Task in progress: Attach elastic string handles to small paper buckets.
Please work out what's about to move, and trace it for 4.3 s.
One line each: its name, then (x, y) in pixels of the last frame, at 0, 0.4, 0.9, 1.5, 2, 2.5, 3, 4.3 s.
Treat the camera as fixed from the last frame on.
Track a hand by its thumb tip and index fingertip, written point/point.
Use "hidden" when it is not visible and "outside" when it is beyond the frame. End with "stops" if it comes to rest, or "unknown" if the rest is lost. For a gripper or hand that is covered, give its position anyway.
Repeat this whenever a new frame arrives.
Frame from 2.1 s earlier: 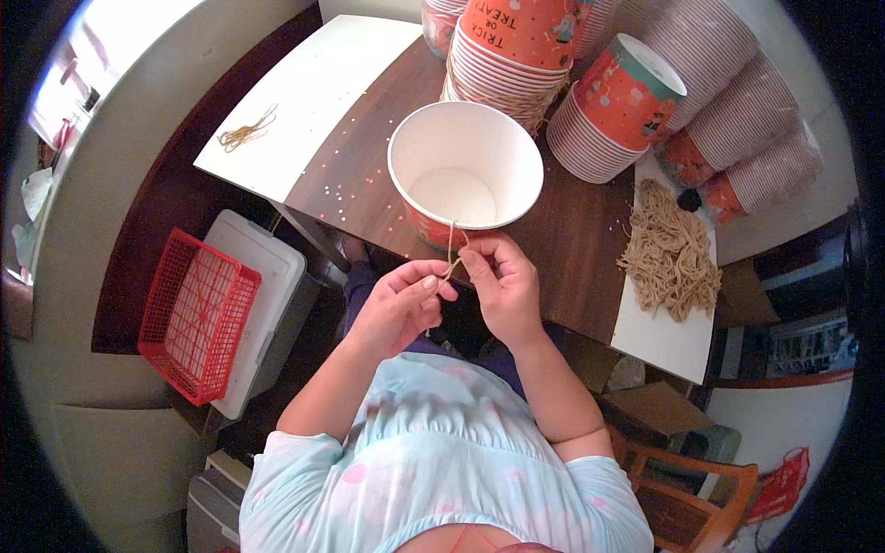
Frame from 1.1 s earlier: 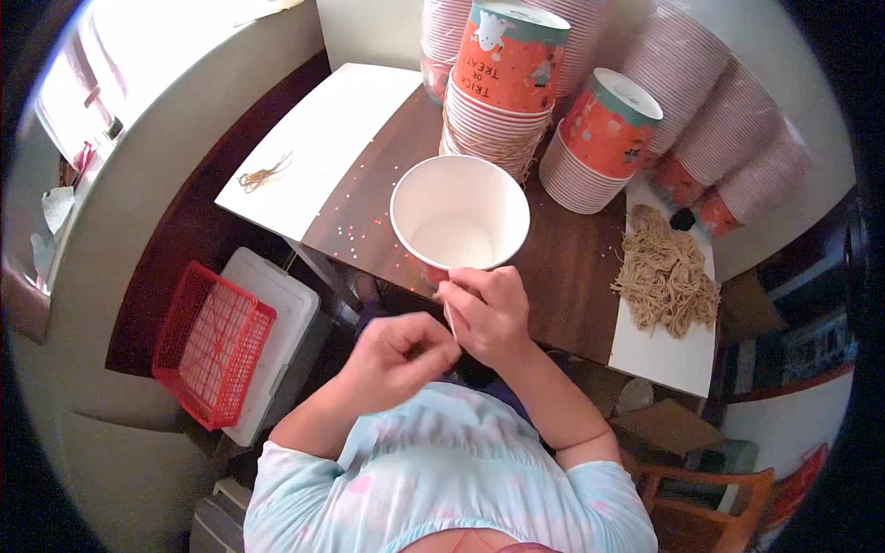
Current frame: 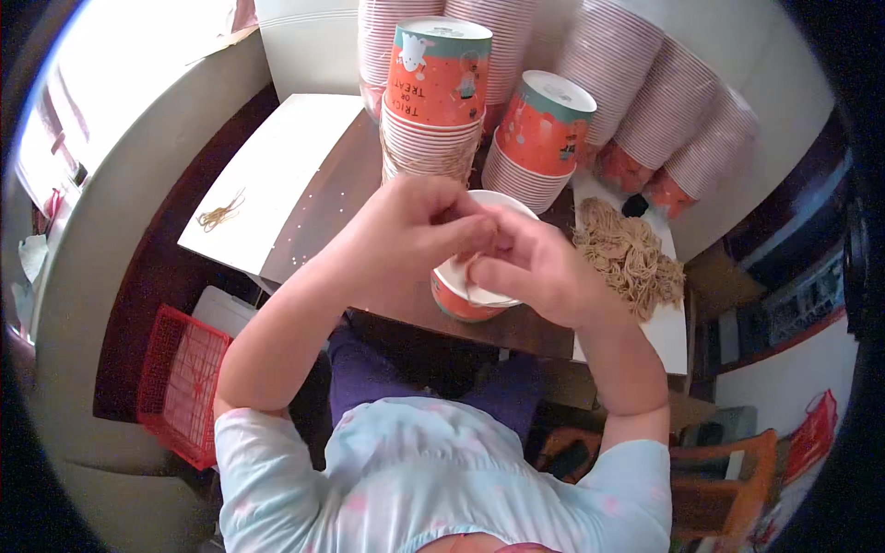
orange Halloween paper bucket: (477, 270) (477, 270) (477, 270) (477, 270) (485, 258) (480, 291) (487, 317) (502, 296)
tan elastic string: (467, 274) (521, 242) (500, 249) (484, 305) (540, 277) (543, 324) (545, 349) hidden
left hand: (481, 228)/(474, 234) (447, 243)/(447, 258) (465, 235)/(474, 258) (474, 307)/(472, 315) (426, 217)/(424, 199) (430, 244)/(434, 235) (440, 258)/(436, 257) (438, 257)/(445, 252)
right hand: (482, 261)/(465, 225) (516, 222)/(517, 223) (478, 254)/(474, 241) (489, 305)/(493, 297) (518, 221)/(521, 216) (522, 251)/(529, 249) (526, 275)/(533, 273) (468, 261)/(470, 265)

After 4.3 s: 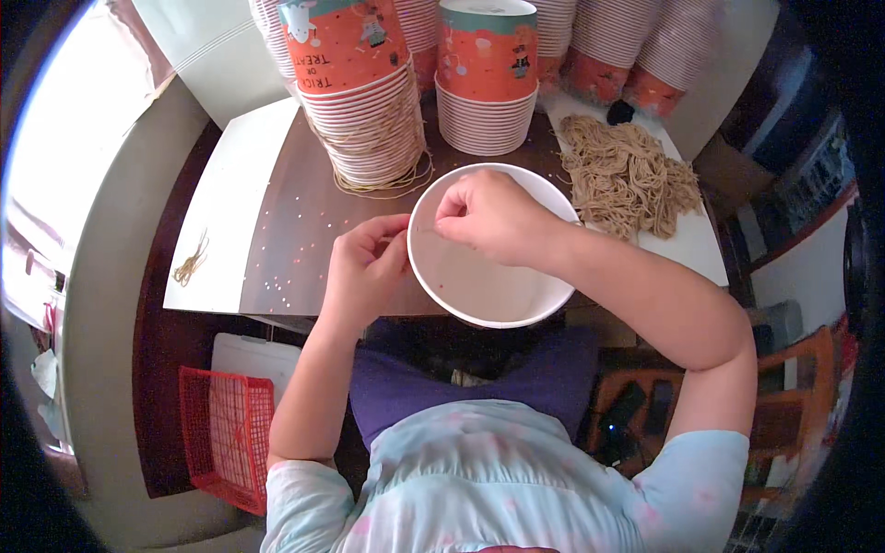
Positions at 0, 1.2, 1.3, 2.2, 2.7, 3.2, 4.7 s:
orange Halloween paper bucket: (491, 256) (491, 221) (478, 206) (432, 231) (465, 240) (456, 230) (361, 225)
tan elastic string: hidden (433, 240) (423, 233) (436, 254) (405, 254) (412, 270) (389, 285)
left hand: (406, 231)/(415, 222) (393, 250)/(402, 260) (389, 255)/(400, 269) (394, 249)/(407, 246) (419, 277)/(417, 261) (407, 283)/(411, 274) (397, 301)/(388, 297)
right hand: (442, 225)/(448, 229) (467, 303)/(460, 229) (473, 280)/(467, 227) (457, 240)/(437, 229) (398, 223)/(392, 210) (448, 290)/(431, 271) (417, 292)/(404, 285)

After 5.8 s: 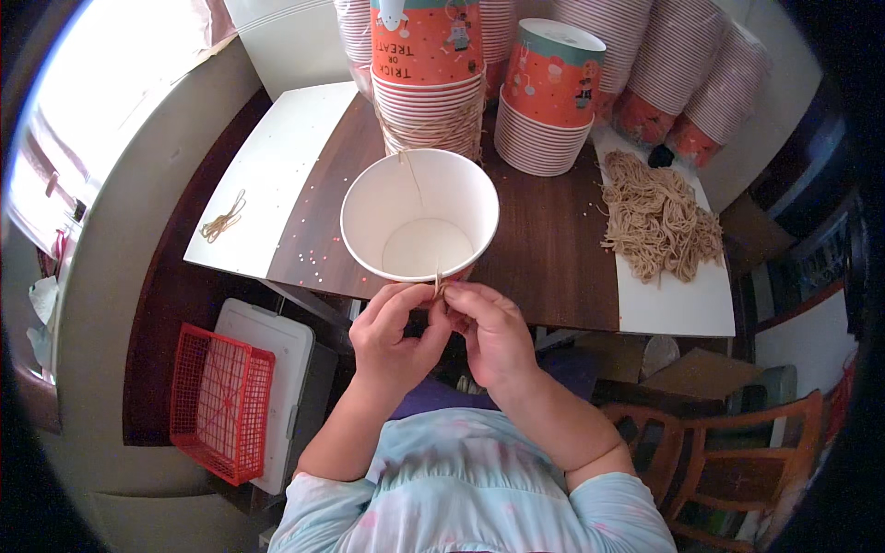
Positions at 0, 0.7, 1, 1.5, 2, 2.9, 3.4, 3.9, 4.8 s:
orange Halloween paper bucket: (419, 217) (416, 218) (413, 218) (409, 214) (399, 226) (387, 213) outside (422, 24) (441, 36)
orange Halloween paper bucket: (552, 73) (552, 73) (552, 73) (552, 73) (552, 73) (552, 73) (552, 73) (552, 73) (621, 19)
tan elastic string: (438, 281) (438, 286) (434, 281) (425, 273) (412, 248) (434, 302) (431, 30) hidden hidden
left hand: (436, 300)/(431, 289) (432, 305)/(429, 294) (424, 296)/(421, 292) (422, 298)/(417, 286) (412, 305)/(406, 304) (306, 285)/(343, 250) (374, 1)/outside (423, 59)/(367, 29) (664, 540)/(708, 417)
right hand: (456, 290)/(441, 287) (451, 280)/(439, 284) (448, 276)/(443, 280) (450, 293)/(464, 265) (424, 301)/(434, 292) (494, 210)/(472, 166) outside (474, 64)/(489, 47) outside

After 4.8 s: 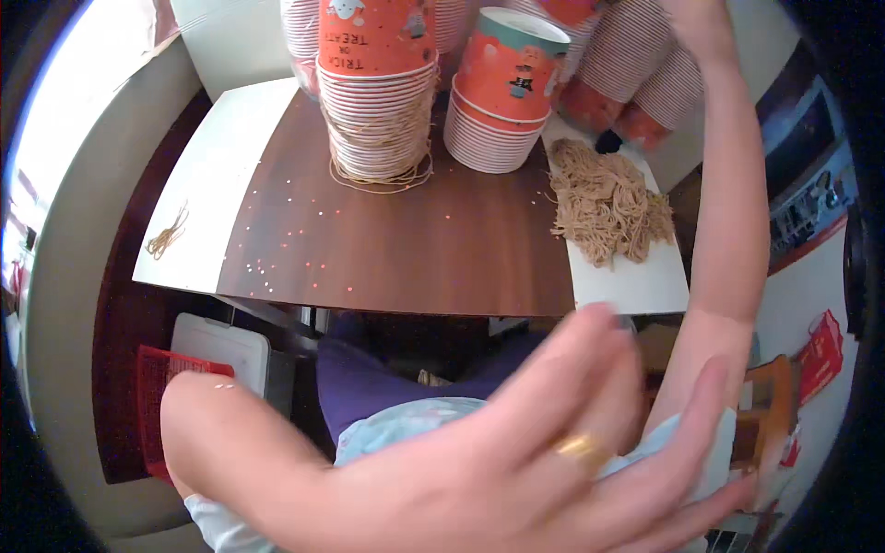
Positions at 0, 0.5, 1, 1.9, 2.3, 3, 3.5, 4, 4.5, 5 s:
orange Halloween paper bucket: (570, 10) (442, 198) (469, 215) stops
tan elastic string: hidden hidden hidden (562, 234) (502, 188) (485, 300) (479, 303) (477, 302) (505, 282) (512, 254)
left hand: (655, 519)/(680, 410) (559, 520)/(641, 480) (632, 488)/(716, 431) (548, 243)/(542, 219) (354, 179)/(356, 176) (463, 336)/(465, 340) (449, 321)/(464, 342) (455, 347)/(458, 350) (369, 232)/(372, 213) (386, 213)/(387, 202)
right hand: outside (501, 231)/(481, 228) (551, 207)/(555, 204) (548, 244)/(553, 225) (610, 195)/(616, 186) (476, 346)/(474, 329) (480, 339)/(481, 331) (475, 353)/(479, 344) (459, 214)/(466, 207) (414, 203)/(413, 203)

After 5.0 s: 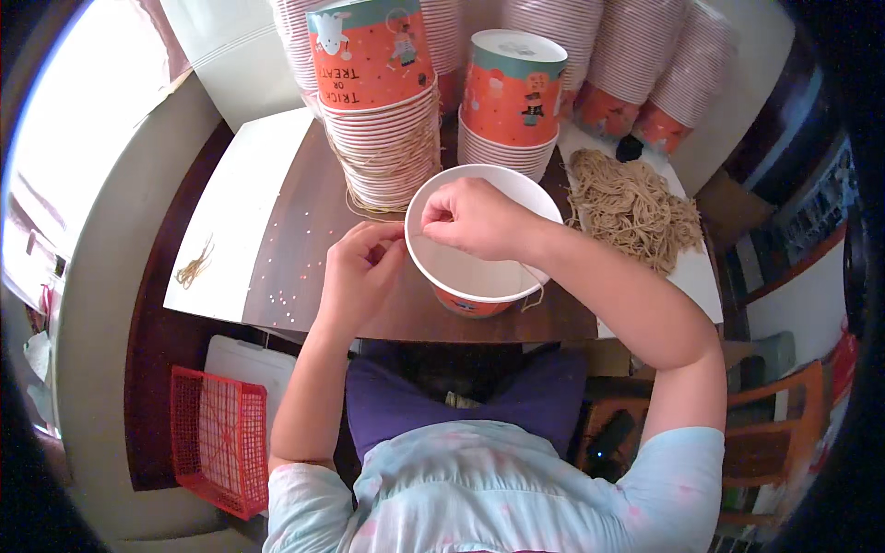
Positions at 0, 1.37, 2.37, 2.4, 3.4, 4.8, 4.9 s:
orange Halloween paper bucket: (480, 245) (459, 243) (450, 258) (450, 257) (383, 247) (342, 259) (342, 259)
tan elastic string: (532, 281) (409, 297) (435, 327) (435, 326) (412, 317) (397, 314) (397, 313)
left hand: (403, 242)/(404, 231) (389, 318)/(399, 322) (435, 354)/(419, 328) (434, 350)/(415, 321) (405, 321)/(413, 318) (394, 326)/(397, 320) (392, 326)/(395, 321)
right hand: (431, 232)/(431, 231) (458, 302)/(450, 279) (440, 348)/(442, 341) (441, 347)/(443, 341) (427, 316)/(417, 304) (411, 313)/(394, 308) (410, 311)/(399, 310)

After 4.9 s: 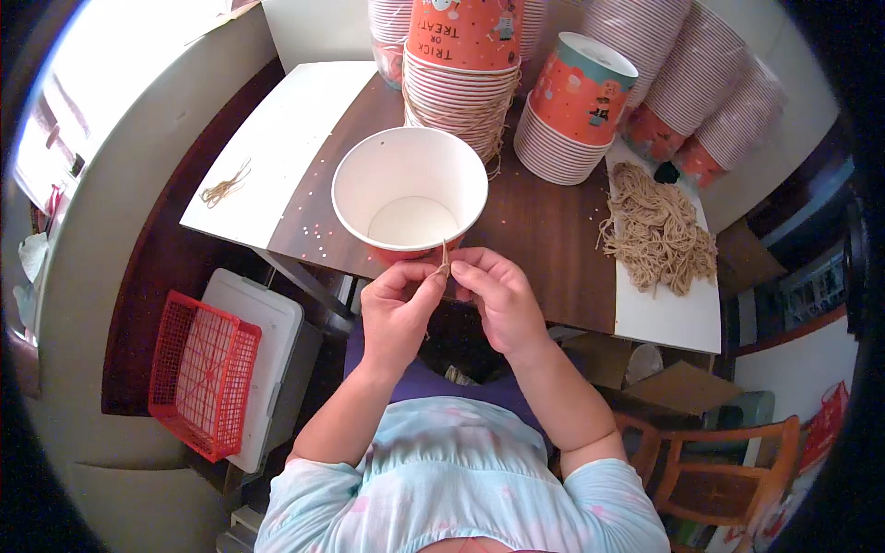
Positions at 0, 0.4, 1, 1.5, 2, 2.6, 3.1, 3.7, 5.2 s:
orange Halloween paper bucket: (409, 195) (410, 193) (407, 195) (408, 195) (418, 197) (409, 208) (422, 208) (516, 220) (519, 220)
tan elastic string: (445, 263) (441, 262) (441, 270) (438, 272) (443, 265) (442, 273) (475, 325) (465, 292) (581, 287)
left hand: (437, 274)/(440, 271) (435, 274)/(433, 268) (437, 290)/(435, 274) (431, 281)/(431, 270) (423, 276)/(422, 270) (428, 307)/(436, 305) (479, 402)/(485, 401) (344, 327)/(350, 342) (457, 296)/(476, 324)
right hand: (460, 262)/(447, 261) (452, 266)/(444, 266) (454, 270)/(445, 273) (447, 256)/(438, 259) (464, 260)/(477, 257) (474, 272)/(483, 242) (454, 263)/(455, 258) (586, 260)/(587, 241) (488, 327)/(485, 310)

